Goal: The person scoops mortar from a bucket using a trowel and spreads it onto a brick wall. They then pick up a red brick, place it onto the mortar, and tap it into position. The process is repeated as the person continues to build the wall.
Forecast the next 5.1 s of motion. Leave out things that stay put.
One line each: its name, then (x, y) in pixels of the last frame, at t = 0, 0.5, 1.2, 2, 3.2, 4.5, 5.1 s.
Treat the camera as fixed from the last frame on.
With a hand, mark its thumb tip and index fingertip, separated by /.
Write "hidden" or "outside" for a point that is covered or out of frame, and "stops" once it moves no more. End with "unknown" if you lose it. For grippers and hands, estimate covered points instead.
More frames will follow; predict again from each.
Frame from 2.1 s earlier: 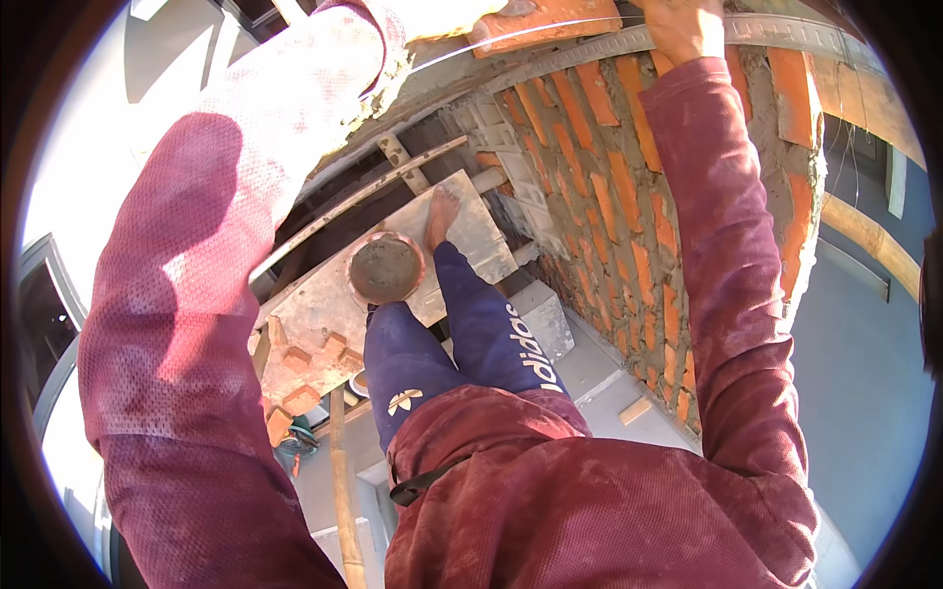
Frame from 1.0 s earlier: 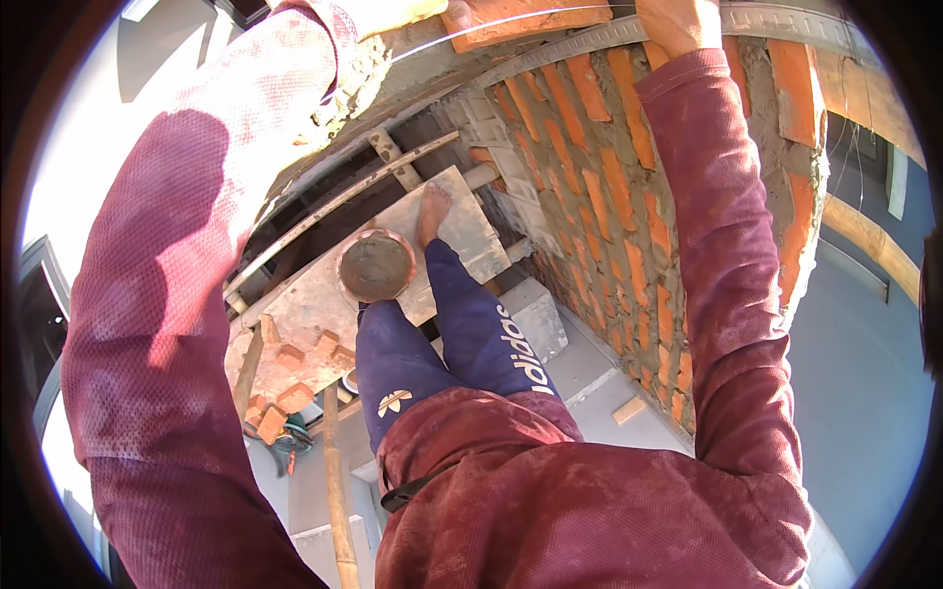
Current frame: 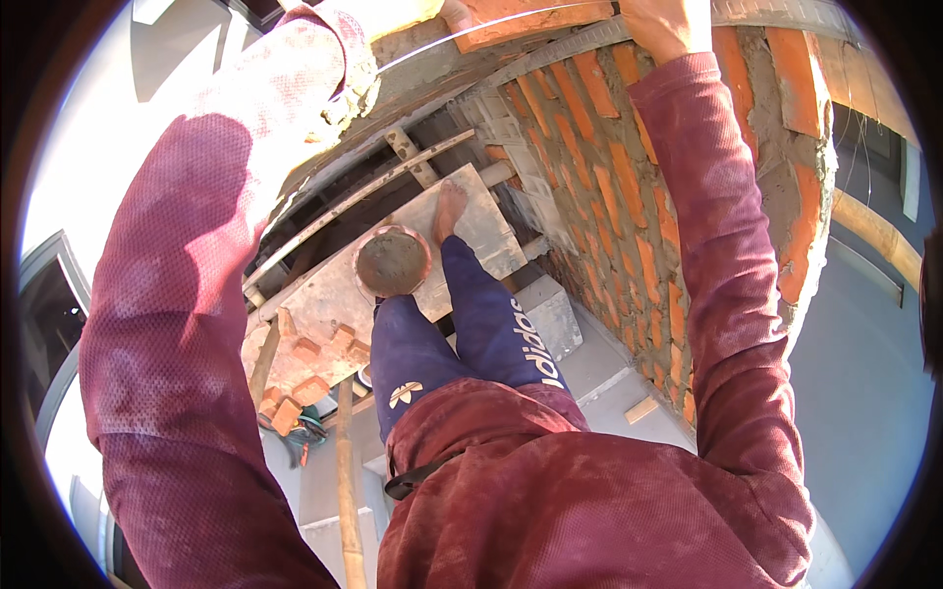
steel trowel with wooden handle: hidden outside (445, 73) (429, 267) (424, 265) (328, 147) (332, 87)
red brick: (530, 18) outside (526, 0) outside stops
left hand: outside outside (410, 6)/(463, 2) (322, 313)/(325, 305) (379, 270)/(379, 270) (351, 382)/(355, 378) (354, 406)/(355, 395)
right hand: outside outside (414, 120)/(413, 120) (466, 300)/(468, 282) (447, 272)/(435, 265) (464, 164)/(429, 143) (430, 137)/(409, 103)

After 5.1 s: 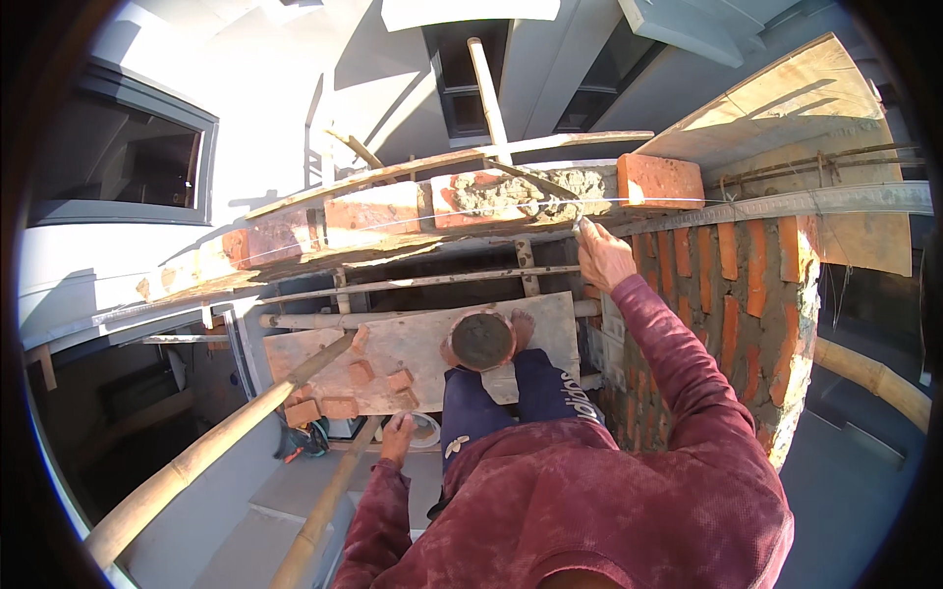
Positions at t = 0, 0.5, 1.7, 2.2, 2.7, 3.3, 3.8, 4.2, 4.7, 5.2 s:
steel trowel with wooden handle: (548, 188) (541, 240) (580, 221) (509, 239) (535, 233) (492, 333) (500, 336) (510, 329) (503, 352) (488, 357)
left hand: (409, 417)/(409, 412) (421, 421)/(421, 417) (421, 433)/(421, 425) (436, 448)/(433, 442) (441, 439)/(440, 434) (488, 418)/(481, 412) (462, 342)/(464, 348) (469, 327)/(468, 334) (464, 330)/(466, 340) (465, 342)/(471, 349)
right hand: (587, 247)/(585, 222) (565, 285)/(572, 280) (618, 256)/(623, 247) (524, 277)/(517, 291) (547, 290)/(555, 282) (523, 351)/(522, 339) (522, 347)/(519, 339) (523, 346)/(525, 340) (521, 367)/(523, 365) (506, 376)/(502, 373)

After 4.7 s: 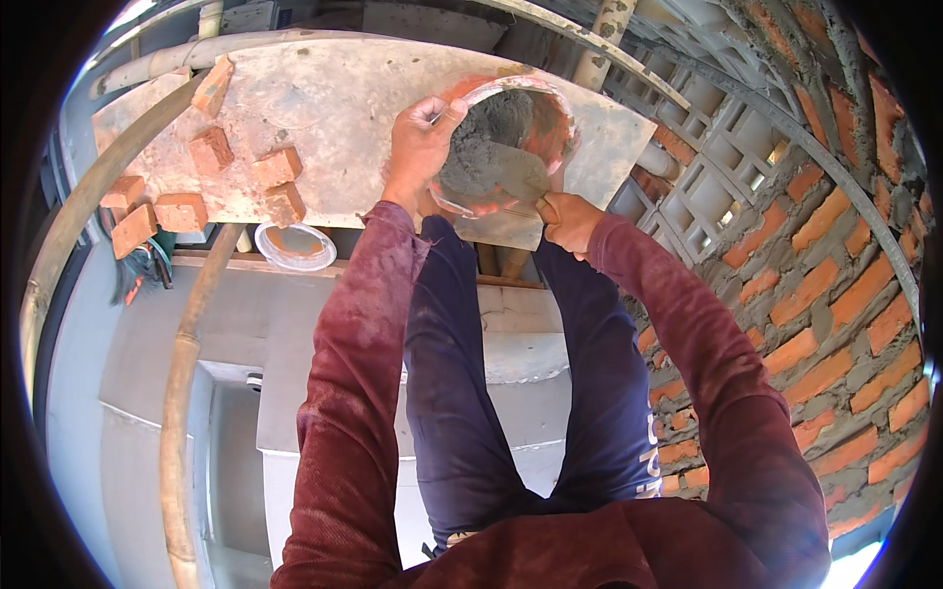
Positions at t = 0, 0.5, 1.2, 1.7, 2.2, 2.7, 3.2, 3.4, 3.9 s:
steel trowel with wooden handle: (520, 177) (494, 183) (533, 221) hidden hidden hidden hidden hidden hidden
orange mortar bucket: (501, 147) (497, 143) (388, 123) stops
left hand: (462, 102)/(453, 125) (455, 132)/(461, 153) (272, 168)/(286, 166) (271, 334)/(275, 308) (330, 496)/(316, 449) (299, 532)/(280, 467) (342, 557)/(311, 485) (340, 518)/(319, 453) (339, 547)/(306, 473)
right hand: (551, 231)/(551, 224) (524, 250)/(512, 231) (639, 355)/(611, 316) unknown

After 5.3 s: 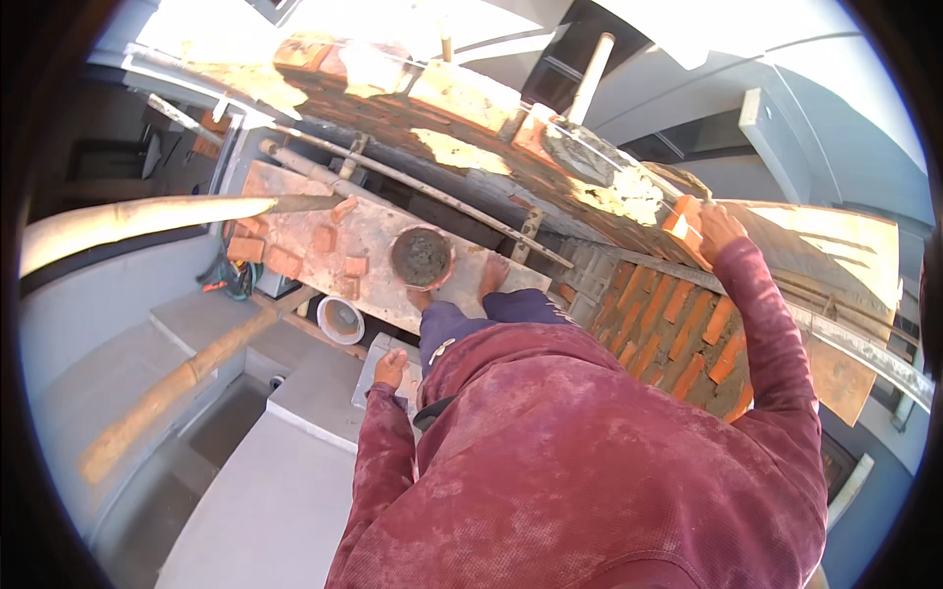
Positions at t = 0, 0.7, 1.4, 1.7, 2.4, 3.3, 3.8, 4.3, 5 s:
steel trowel with wooden handle: (626, 165) (410, 228) (439, 253) (440, 254) (374, 219) (666, 362) (563, 389) (572, 365) (794, 335)
red brick: (283, 262) (283, 262) (285, 255) (285, 258) (321, 289) (578, 99) (641, 172) (640, 186) (634, 180)
left hand: (400, 354)/(401, 351) (340, 328)/(339, 328) (303, 253)/(287, 270) (306, 253)/(282, 271) (328, 330)/(342, 302) (508, 139)/(568, 43) (600, 171)/(651, 143) (598, 186)/(641, 163) (599, 159)/(629, 144)
right hand: (702, 228)/(702, 216) (448, 265)/(450, 247) (445, 279)/(454, 272) (442, 277)/(453, 272) (386, 266)/(402, 256) (593, 365)/(596, 365) (524, 403)/(520, 410) (536, 391)/(537, 398) (741, 288)/(754, 277)

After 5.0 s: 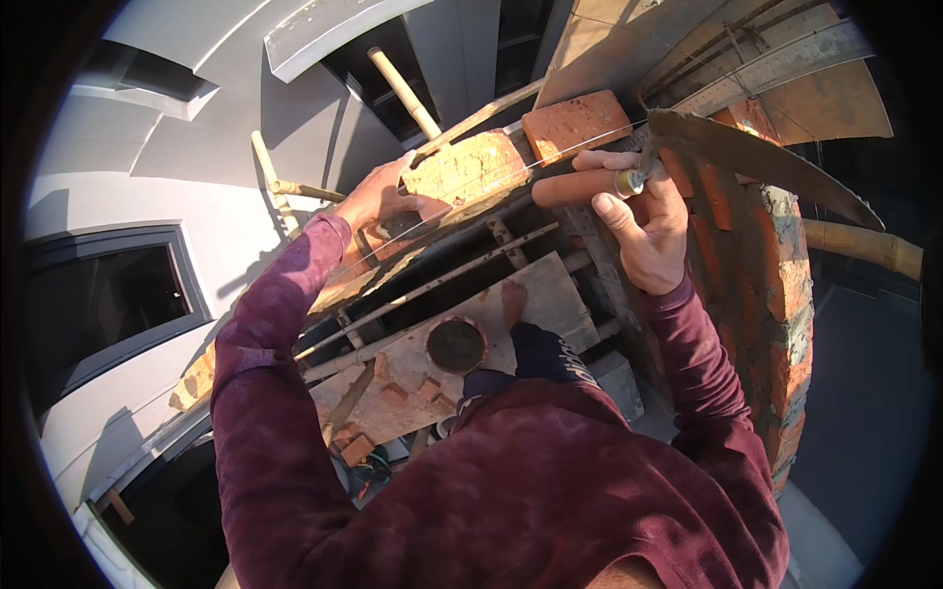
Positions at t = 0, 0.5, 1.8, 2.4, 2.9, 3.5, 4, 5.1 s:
steel trowel with wooden handle: (722, 155) (476, 112) (465, 103) (471, 115) (399, 162) (495, 233) (552, 179) (526, 321)
red brick: (464, 174) (446, 184) (446, 183) (461, 178) (466, 178) (469, 177) (472, 172) (457, 182)
left hand: (424, 202)/(426, 157) (422, 206)/(416, 173) (423, 208)/(415, 177) (507, 253)/(493, 207) (513, 220)/(480, 180) (449, 253)/(459, 248) (450, 196)/(440, 183) (441, 396)/(446, 397)
right hand: (603, 199)/(607, 161) (457, 173)/(451, 155) (460, 172)/(460, 151) (518, 110)/(519, 103) (455, 164)/(456, 156) (545, 254)/(548, 241) (602, 201)/(606, 193) (561, 350)/(570, 334)

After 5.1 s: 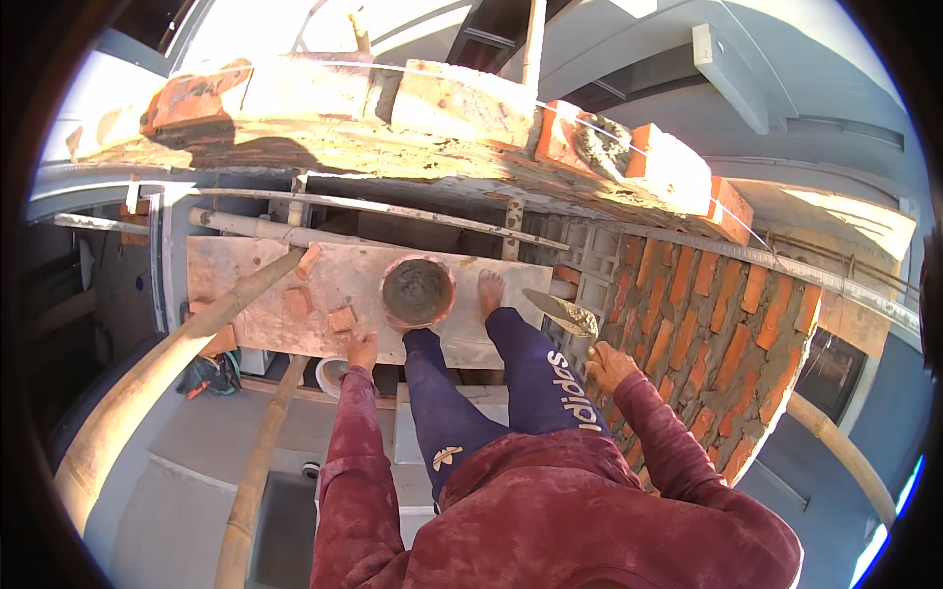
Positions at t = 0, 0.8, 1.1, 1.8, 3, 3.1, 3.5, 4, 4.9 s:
steel trowel with wooden handle: (566, 317) (429, 288) (341, 432) (421, 441) (365, 526) (383, 534) (494, 445) (705, 150) (613, 231)
orange mortar bucket: (417, 290) (409, 312) (375, 411) (370, 472) outside outside (406, 387) (452, 317) (428, 344)
left hand: (375, 332)/(375, 336) (363, 314)/(376, 313) (277, 397)/(295, 380) (215, 477)/(249, 418) outside/(270, 579) outside/(274, 561) (264, 428)/(285, 373) (345, 373)/(360, 336) (342, 395)/(355, 367)
right hand: (588, 363)/(600, 353) (486, 306)/(477, 290) (429, 423)/(405, 402) (565, 409)/(491, 398) (451, 536)/(473, 535) (460, 542)/(490, 540) (581, 457)/(592, 449) (756, 234)/(760, 241) (656, 289)/(628, 294)

